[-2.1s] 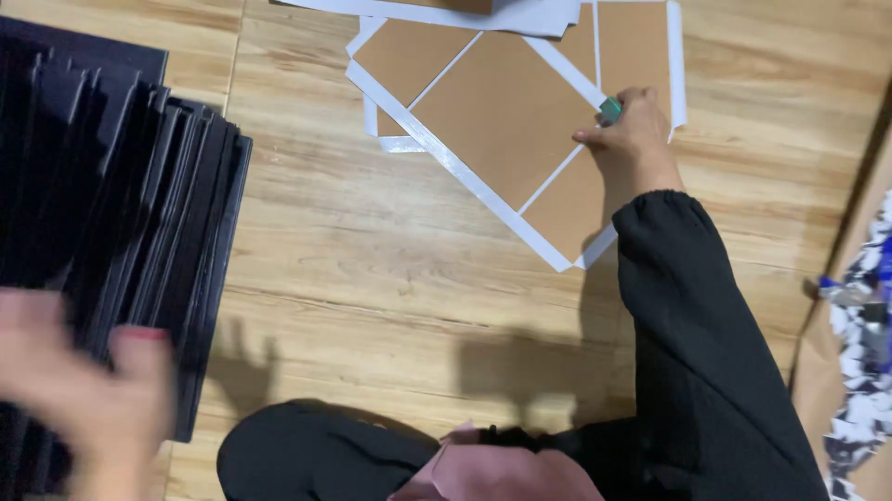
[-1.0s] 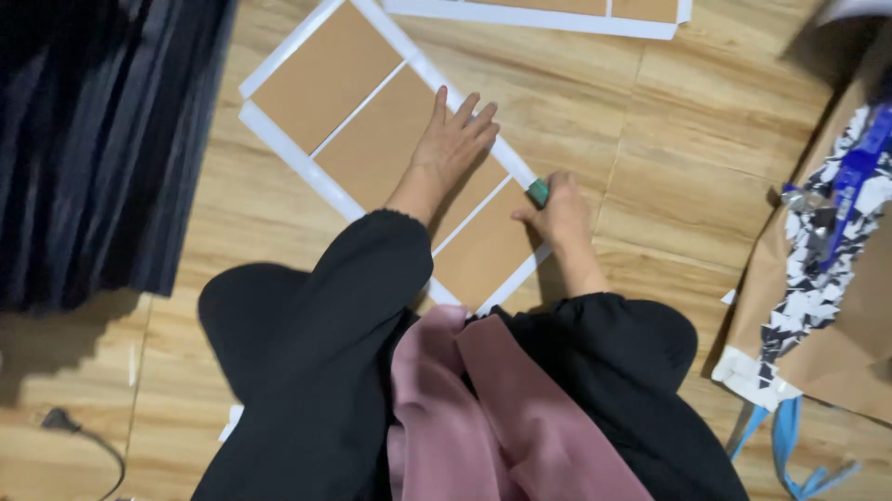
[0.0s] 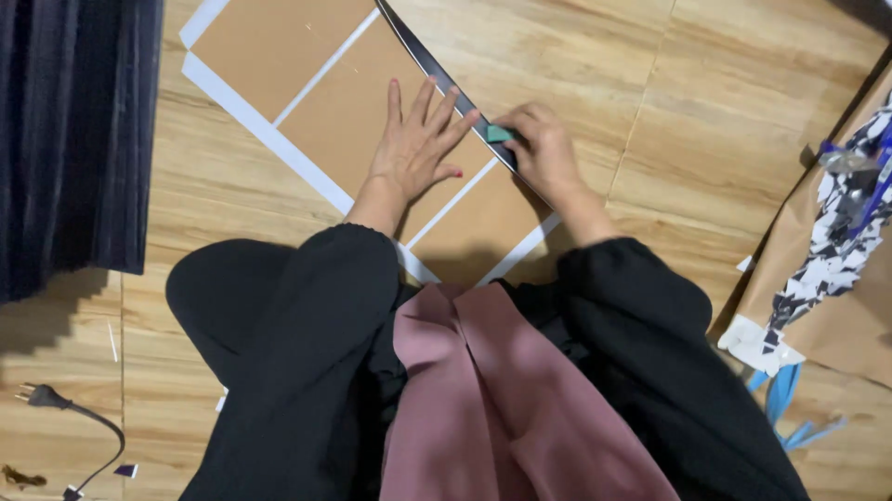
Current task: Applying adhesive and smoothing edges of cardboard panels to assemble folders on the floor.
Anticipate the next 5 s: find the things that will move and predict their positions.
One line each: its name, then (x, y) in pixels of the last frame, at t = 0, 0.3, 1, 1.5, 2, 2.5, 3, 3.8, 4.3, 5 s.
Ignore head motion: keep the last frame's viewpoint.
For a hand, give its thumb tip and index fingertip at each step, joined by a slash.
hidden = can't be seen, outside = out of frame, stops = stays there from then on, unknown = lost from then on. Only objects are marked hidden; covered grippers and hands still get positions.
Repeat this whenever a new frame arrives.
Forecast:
brown cardboard folder panel with paper edges: (379, 132) (371, 137) (365, 127) (356, 125) (347, 119) (343, 128) (348, 129) (343, 119) (361, 129) (365, 146)
small green smoothing tool: (499, 134) (544, 213) (519, 184) (450, 137) (383, 54) (383, 82) outside outside (470, 168) (637, 208)
left hand: (464, 178)/(481, 114) (460, 165)/(477, 114) (417, 116)/(426, 50) (394, 75)/(395, 10) (354, 52)/(361, 21) (330, 47)/outside (301, 38)/outside (280, 13)/outside (327, 46)/outside (446, 187)/(476, 130)
right hand: (508, 138)/(502, 122) (544, 214)/(541, 201) (522, 186)/(522, 172) (452, 137)/(454, 129) (395, 54)/(391, 44) (384, 75)/(392, 71) (343, 15)/(346, 2) outside (468, 169)/(469, 153) (629, 218)/(646, 207)

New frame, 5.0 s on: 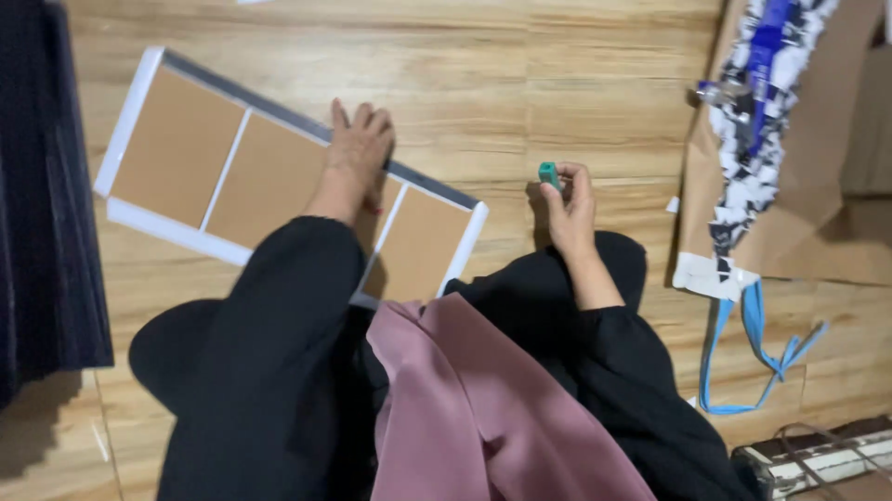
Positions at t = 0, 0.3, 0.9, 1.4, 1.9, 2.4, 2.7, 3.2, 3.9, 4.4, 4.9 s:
brown cardboard folder panel with paper edges: (293, 188) (283, 165) (319, 171) (301, 163) (294, 170) (289, 168) (294, 172) (278, 175) (270, 174) (269, 172) (272, 179)
small green smoothing tool: (549, 175) (570, 187) (503, 168) (455, 161) (452, 182) (471, 209) (394, 151) (385, 152) (342, 151) (261, 88) (251, 98)
left hand: (379, 205)/(390, 148) (373, 177)/(348, 144) (257, 165)/(221, 189) (368, 175)/(402, 93) (386, 188)/(389, 145) (381, 184)/(379, 147) (375, 179)/(371, 141) (297, 147)/(295, 106) (278, 135)/(275, 98) (238, 115)/(230, 70) (224, 114)/(217, 70)
right hand: (545, 186)/(556, 172) (575, 172)/(568, 162) (480, 176)/(490, 185) (451, 187)/(454, 153) (454, 183)/(443, 171) (474, 209)/(466, 201) (399, 157)/(392, 144) (390, 150)/(386, 149) (354, 149)/(343, 145) (267, 87)/(263, 75) (261, 95)/(243, 84)

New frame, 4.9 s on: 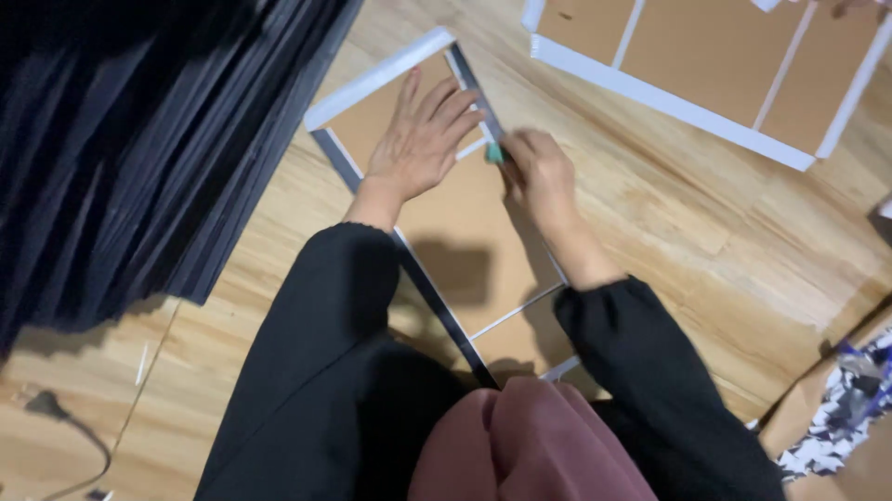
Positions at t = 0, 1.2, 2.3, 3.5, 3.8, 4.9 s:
brown cardboard folder panel with paper edges: (460, 230) (468, 227) (476, 227) (445, 248) (440, 236) (436, 236)
small green smoothing tool: (495, 153) (461, 59) (593, 331) (575, 337) (619, 308) (602, 250)
left hand: (450, 141)/(478, 105) (424, 119)/(444, 53) (530, 286)/(595, 254) (599, 272)/(630, 286) (535, 298)/(595, 283) (554, 311)/(594, 285)
right hand: (505, 156)/(498, 138) (454, 88)/(466, 65) (589, 333)/(599, 329) (561, 338)/(594, 303) (633, 317)/(628, 313) (609, 257)/(612, 256)

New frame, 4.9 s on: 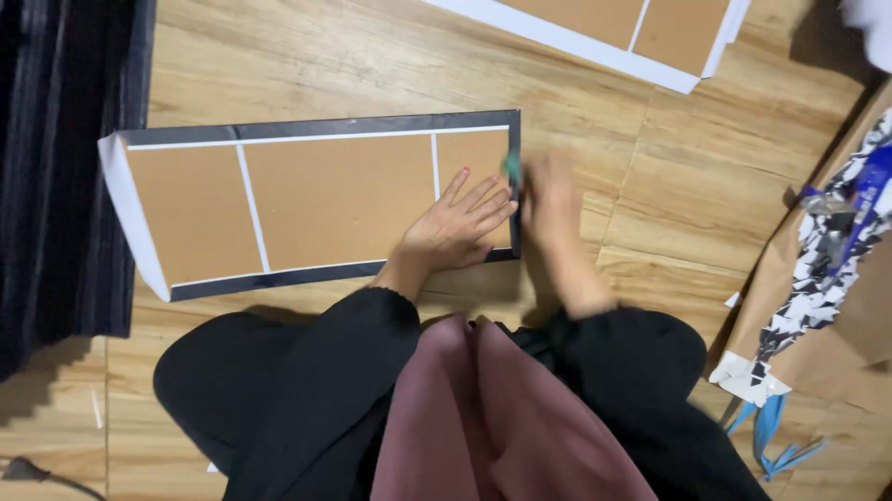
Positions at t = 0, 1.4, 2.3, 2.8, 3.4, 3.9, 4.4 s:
brown cardboard folder panel with paper edges: (339, 202) (342, 206) (351, 205) (363, 172) (495, 172) (383, 213) (362, 208)
small green smoothing tool: (513, 167) (514, 301) (588, 245) (600, 264) (622, 293) (544, 256) (542, 180)
left hand: (489, 245)/(515, 205) (468, 238)/(532, 213) (502, 266)/(515, 241) (521, 187)/(508, 183) (245, 81)/(174, 30) (523, 235)/(542, 210) (517, 243)/(540, 213)
right hand: (522, 171)/(524, 169) (523, 296)/(525, 289) (584, 249)/(582, 235) (575, 259)/(582, 247) (710, 271)/(649, 246) (533, 267)/(555, 230) (546, 190)/(552, 173)

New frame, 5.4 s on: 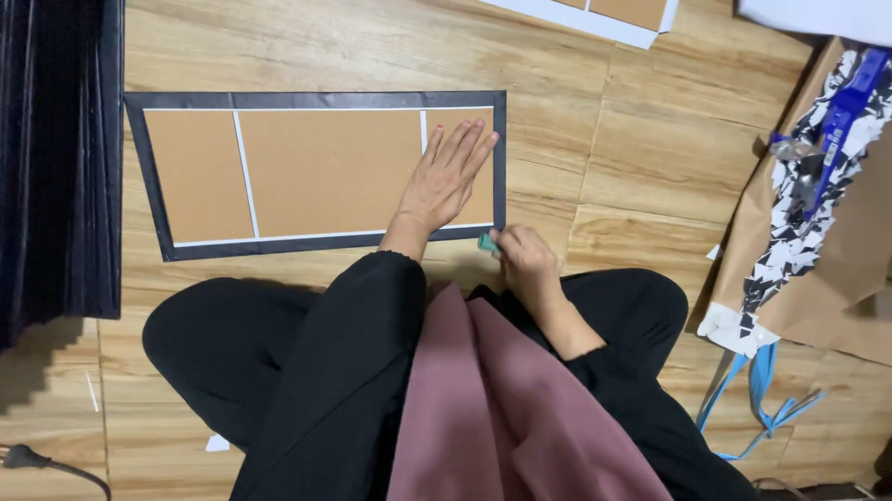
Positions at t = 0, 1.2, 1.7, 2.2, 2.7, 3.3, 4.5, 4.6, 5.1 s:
brown cardboard folder panel with paper edges: (332, 173) (350, 228) hidden hidden hidden hidden hidden hidden hidden
brown cardboard folder panel with paper edges: (585, 14) (585, 14) (585, 14) outside (450, 23) (362, 156) (344, 150) stops
small green smoothing tool: (488, 242) (484, 203) (542, 99) outside (487, 167) (500, 183) (449, 143) (457, 162) (502, 249)
left hand: (473, 172)/(497, 134) (275, 211)/(271, 129) unknown
right hand: (491, 244)/(492, 234) (468, 228)/(487, 189) unknown

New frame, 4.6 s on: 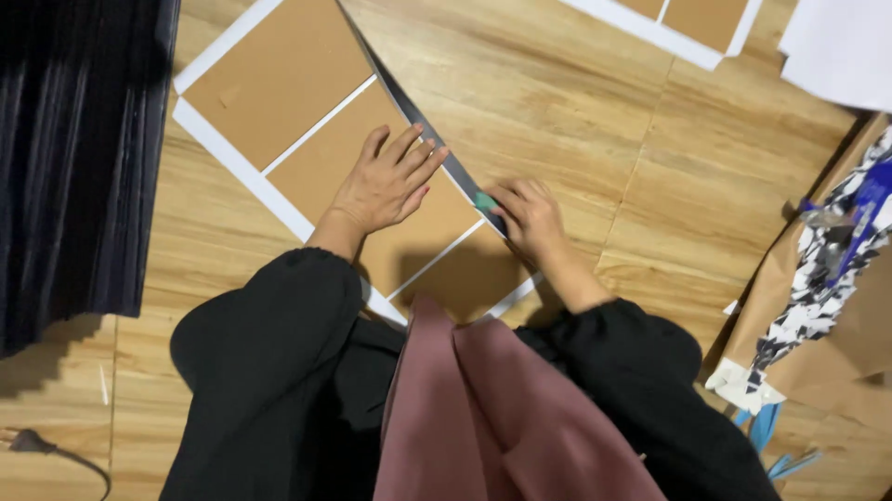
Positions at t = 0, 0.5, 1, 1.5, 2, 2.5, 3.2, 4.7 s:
brown cardboard folder panel with paper edges: (369, 174) (371, 176) (354, 170) (357, 174) (352, 181) (356, 178) (362, 184) hidden
small green smoothing tool: (485, 202) (519, 291) (432, 168) (382, 69) outside (320, 8) (489, 275) (668, 255)
left hand: (429, 187)/(445, 152) (394, 159)/(410, 113) (386, 121)/(391, 67) (359, 97)/(365, 70) (339, 82)/(352, 69) (336, 93)/(344, 83) (338, 86)/(348, 37) unknown
right hand: (488, 208)/(484, 189) (519, 298)/(513, 285) (439, 174)/(434, 160) (390, 78)/(384, 60) outside (337, 24)/outside (493, 280)/(490, 266) (714, 253)/(650, 219)

